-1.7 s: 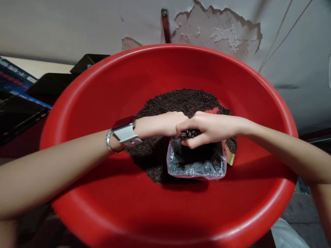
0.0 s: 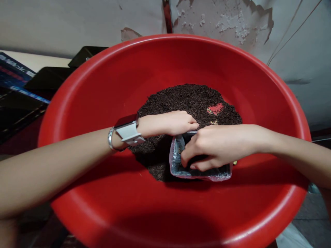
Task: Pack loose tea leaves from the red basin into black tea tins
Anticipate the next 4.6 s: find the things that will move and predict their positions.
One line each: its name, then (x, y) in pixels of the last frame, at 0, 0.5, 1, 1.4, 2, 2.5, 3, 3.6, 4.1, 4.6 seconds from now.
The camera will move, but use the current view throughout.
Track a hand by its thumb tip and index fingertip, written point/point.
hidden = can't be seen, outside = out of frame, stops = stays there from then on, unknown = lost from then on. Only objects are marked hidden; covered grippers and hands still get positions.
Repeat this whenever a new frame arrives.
black tea tin: (200, 163) (201, 157) (204, 157) (204, 156) (202, 156) (201, 159) (201, 159) (201, 158) (202, 160) (202, 156)
clear plastic liner bag: (200, 163) (201, 156) (205, 156) (205, 155) (203, 155) (202, 159) (202, 159) (201, 159) (202, 160) (203, 156)
handful of loose tea leaves: hidden hidden hidden hidden (206, 109) (202, 143) (203, 144) hidden hidden hidden
left hand: (196, 128)/(191, 134) (193, 127)/(186, 134) (189, 129)/(187, 132) (195, 125)/(188, 128) (191, 129)/(186, 136) (187, 139)/(180, 139) (189, 132)/(180, 138) (188, 129)/(185, 134) (189, 138)/(183, 140) (191, 128)/(187, 134)
right hand: (196, 167)/(187, 173) (194, 93)/(186, 78) (189, 121)/(184, 98) (193, 118)/(191, 109) (199, 124)/(191, 112) (202, 155)/(187, 152) (202, 158)/(186, 153) (204, 162)/(183, 157) (191, 156)/(177, 148) (197, 108)/(193, 109)

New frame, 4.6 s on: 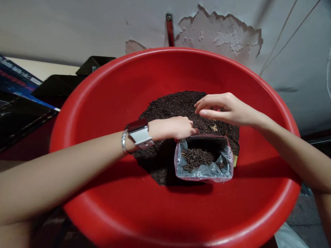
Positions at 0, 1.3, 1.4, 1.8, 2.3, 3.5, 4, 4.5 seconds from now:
handful of loose tea leaves: hidden hidden hidden (214, 97) (203, 132) hidden hidden hidden
right hand: (200, 114)/(196, 115) (196, 128)/(193, 126) (200, 125)/(198, 122) (205, 105)/(201, 100) (197, 146)/(189, 141) (204, 149)/(191, 150) (205, 145)/(189, 146) (208, 111)/(200, 105)

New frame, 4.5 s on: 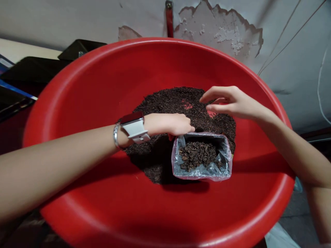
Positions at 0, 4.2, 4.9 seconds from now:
left hand: (189, 131)/(184, 138) (193, 139)/(187, 139) (203, 133)/(193, 137)
right hand: (209, 108)/(201, 102) (199, 143)/(195, 133) (209, 132)/(207, 133)

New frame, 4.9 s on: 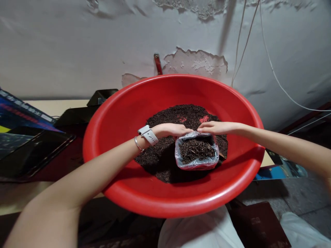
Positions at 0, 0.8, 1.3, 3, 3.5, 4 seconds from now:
clear plastic liner bag: (197, 150) (193, 147) (195, 138) (194, 146) stops
left hand: (195, 134)/(189, 140) (184, 135)/(176, 133) (178, 142)/(173, 139) unknown
right hand: (198, 132)/(198, 134) (214, 135)/(215, 131) (222, 136)/(220, 128) unknown

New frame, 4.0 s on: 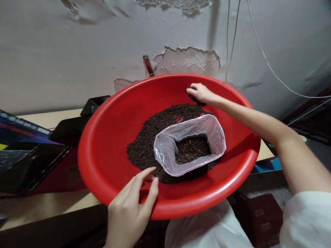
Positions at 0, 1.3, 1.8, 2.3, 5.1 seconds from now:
clear plastic liner bag: (190, 145) hidden (193, 144) (193, 151) (193, 149)
black tin lid with gold emblem: (219, 152) (219, 152) (219, 152) (219, 152) (200, 125)

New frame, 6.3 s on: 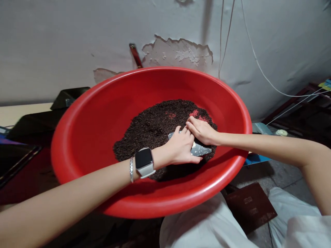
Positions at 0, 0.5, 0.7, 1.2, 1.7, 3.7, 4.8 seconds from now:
black tea tin: (190, 153) (192, 155) (193, 156) (201, 153) hidden (261, 145) hidden
black tin lid with gold emblem: (192, 145) (192, 145) (193, 147) (199, 148) outside (260, 143) hidden
left hand: (201, 159)/(197, 130) (201, 144)/(192, 129) (196, 160)/(191, 131) (188, 157)/(192, 131) (324, 133)/outside (260, 160)/(258, 157) unknown
right hand: (186, 123)/(188, 127) (187, 126)/(187, 128) (187, 135)/(187, 132) (207, 157)/(188, 128) outside (253, 149)/(261, 150) (165, 134)/(166, 132)

